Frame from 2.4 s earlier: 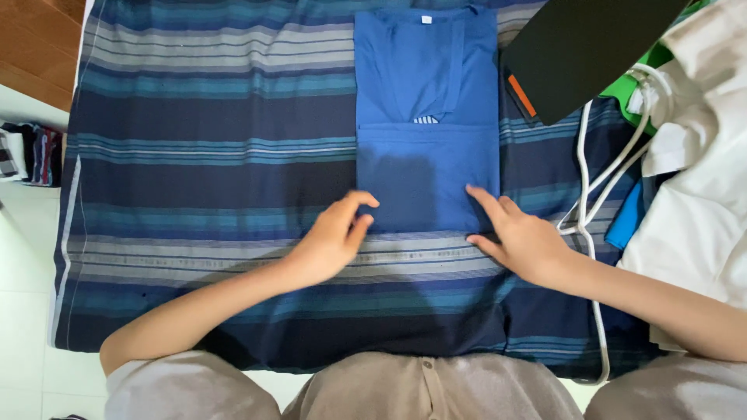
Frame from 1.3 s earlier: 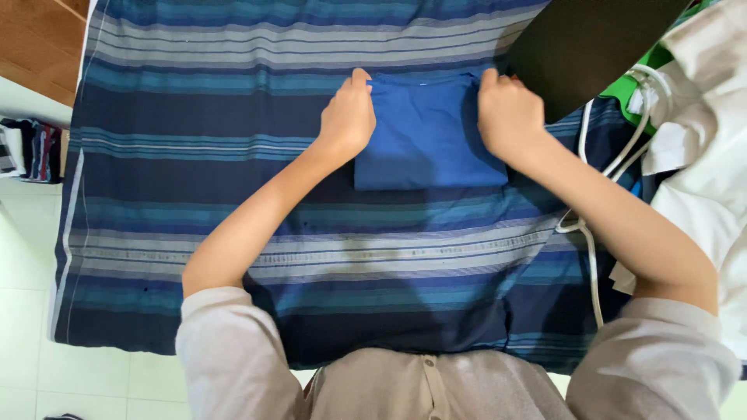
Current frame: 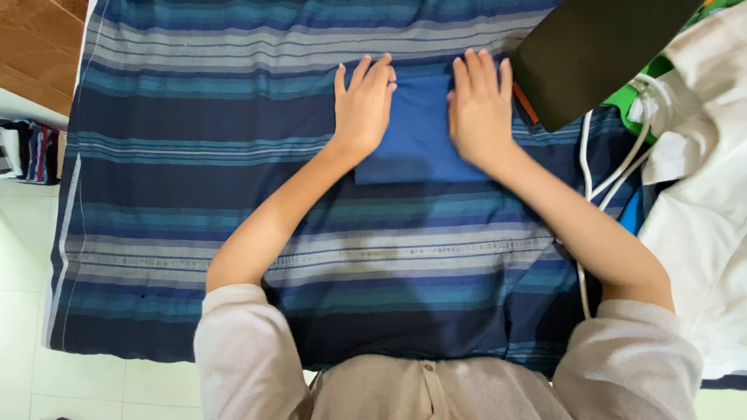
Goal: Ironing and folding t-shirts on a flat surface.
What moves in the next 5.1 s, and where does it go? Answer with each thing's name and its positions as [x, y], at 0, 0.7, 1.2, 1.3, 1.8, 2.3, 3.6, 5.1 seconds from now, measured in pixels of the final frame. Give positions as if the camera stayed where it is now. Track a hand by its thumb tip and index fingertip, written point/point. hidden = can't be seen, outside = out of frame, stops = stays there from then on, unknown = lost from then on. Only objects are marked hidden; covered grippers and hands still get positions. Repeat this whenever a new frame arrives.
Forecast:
blue t-shirt: [423, 126] [417, 125] [418, 125] [418, 122] [240, 135] [207, 153] [208, 162] [208, 162]
white t-shirt with cartoon print: [703, 198] [703, 198] [703, 198] [703, 198] [703, 198] [703, 198] [703, 198] outside
left hand: [395, 90]/[392, 70] [383, 104]/[351, 96] [395, 98]/[371, 87] [393, 96]/[369, 71] [201, 89]/[165, 61] [207, 122]/[181, 108] [403, 166]/[397, 118] [704, 96]/outside
right hand: [450, 99]/[455, 64] [440, 111]/[484, 71] [468, 115]/[469, 75] [467, 118]/[464, 78] [329, 120]/[297, 88] [242, 148]/[232, 112] [416, 174]/[422, 144] [697, 99]/[701, 93]

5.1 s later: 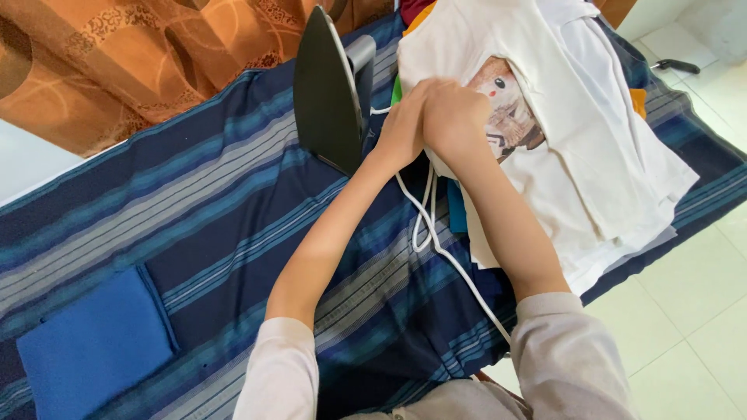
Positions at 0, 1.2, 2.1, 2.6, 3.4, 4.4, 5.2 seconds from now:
white t-shirt with cartoon print: [531, 134] [350, 280] [334, 294] [328, 312] [318, 287] [311, 294] [317, 279]
left hand: [435, 112]/[441, 78] [264, 233]/[264, 233] [239, 323]/[229, 325] [223, 233]/[172, 220] [253, 306]/[229, 316] [235, 413]/outside [174, 208]/[163, 206]
right hand: [441, 113]/[442, 108] [350, 409]/[299, 390] [379, 400]/[383, 382] [265, 219]/[281, 197] [322, 262]/[339, 239] [400, 276]/[401, 241] [303, 154]/[300, 142]

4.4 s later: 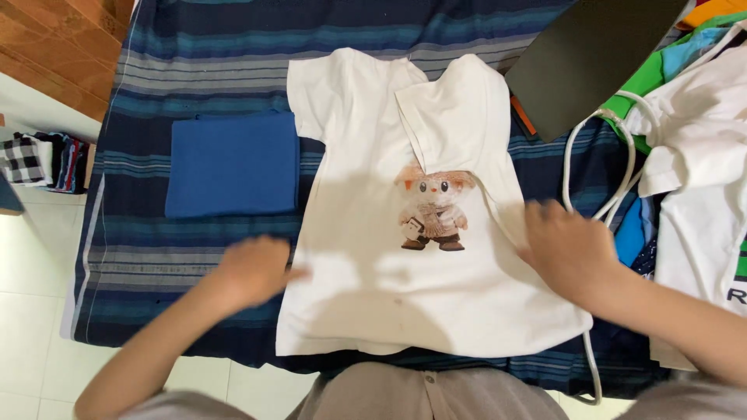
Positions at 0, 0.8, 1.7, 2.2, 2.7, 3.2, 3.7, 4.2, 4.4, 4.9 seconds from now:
white t-shirt with cartoon print: [418, 216] [420, 203] [428, 207] [424, 202] [424, 206] [431, 211] [415, 210] [412, 197] [416, 205] [416, 211]
left hand: [309, 274]/[283, 271] [335, 56]/[326, 48] [330, 278]/[282, 299] [305, 273]/[301, 276] [313, 290]/[295, 287] [312, 237]/[296, 229] [310, 84]/[295, 68] [264, 53]/[253, 17] [306, 78]/[301, 43] [443, 132]/[430, 117]
right hand: [515, 252]/[539, 221] [488, 69]/[494, 54] [525, 248]/[578, 264] [569, 264]/[579, 265] [563, 285]/[566, 268] [523, 234]/[550, 209] [427, 68]/[421, 46] [436, 55]/[438, 31] [447, 76]/[446, 49] [652, 64]/[664, 77]

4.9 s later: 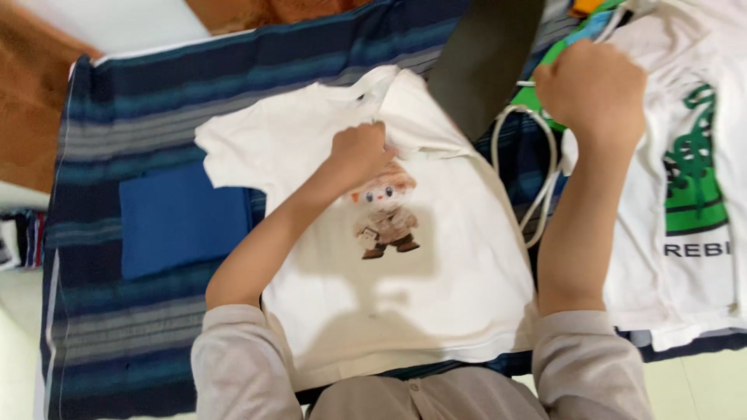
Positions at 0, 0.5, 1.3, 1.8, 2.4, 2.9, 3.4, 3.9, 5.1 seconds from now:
white t-shirt with cartoon print: [383, 228] [377, 225] [384, 222] [387, 218] [387, 222] [400, 219] [398, 220] [396, 220] [389, 214]
electric clothes iron: [488, 64] [484, 40] [577, 43] [550, 55] [391, 157] [401, 123] [392, 128] [397, 148] [387, 112]
left hand: [392, 149]/[378, 137] [401, 146]/[381, 108] [441, 75]/[441, 48] [403, 75]/[399, 48] [333, 95]/[319, 82] [321, 93]/[292, 92] [313, 87]/[289, 94] [310, 84]/[287, 90] [257, 97]/[244, 99]
right hand: [555, 62]/[569, 71] [510, 54]/[526, 62] [621, 15]/outside outside [375, 110]/[393, 123] [403, 81]/[410, 88] [401, 93]/[399, 88] [395, 100]/[407, 112] [395, 85]/[401, 79]

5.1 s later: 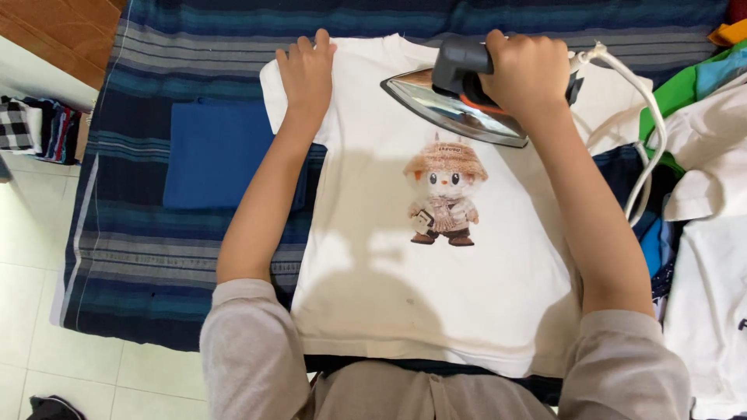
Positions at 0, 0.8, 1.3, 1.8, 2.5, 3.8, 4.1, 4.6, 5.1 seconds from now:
electric clothes iron: [476, 96] [503, 98] [537, 88] [542, 86] [470, 147] [421, 159] [416, 182] [428, 162] [450, 222]
left hand: [333, 44]/[319, 43] [380, 93]/[364, 60] [378, 94]/[357, 59] [376, 95]/[356, 61] [356, 95]/[362, 65] [344, 105]/[328, 54] [326, 118]/[278, 60] [320, 113]/[304, 72] [314, 98]/[312, 72]
right hand: [490, 67]/[500, 63] [526, 71]/[533, 64] [569, 66]/[578, 55] [583, 58]/[589, 56] [484, 118]/[492, 112] [439, 142]/[446, 140] [428, 158]/[434, 152] [437, 147]/[450, 141] [461, 206]/[468, 202]

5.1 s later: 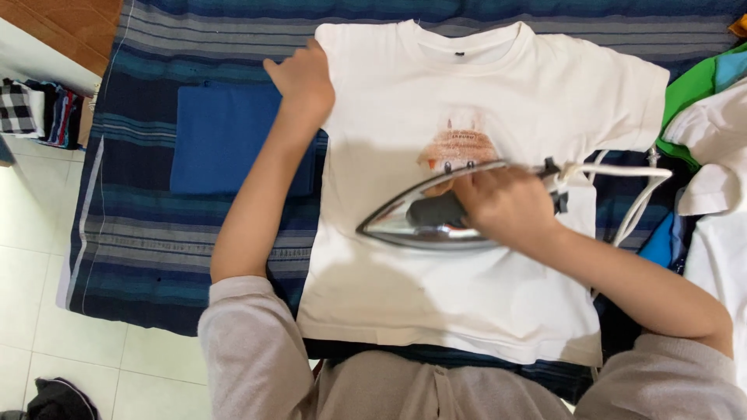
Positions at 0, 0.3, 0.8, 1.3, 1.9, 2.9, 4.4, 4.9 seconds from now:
electric clothes iron: [453, 210] [472, 171] [469, 236] [500, 185] [473, 259] [492, 233] [467, 275] [425, 198]
left hand: [313, 81]/[311, 53] [321, 86]/[314, 55] [344, 83]/[351, 39] [394, 124]/[388, 78] [397, 124]/[390, 79] [398, 125]/[391, 79] [399, 127]/[392, 81] [381, 129]/[379, 74]
right hand: [465, 193]/[472, 190] [492, 161]/[500, 151] [487, 222]/[495, 212] [519, 168]/[522, 160] [493, 243]/[494, 233] [515, 229]/[522, 216] [490, 261]/[491, 249] [427, 195]/[446, 180]

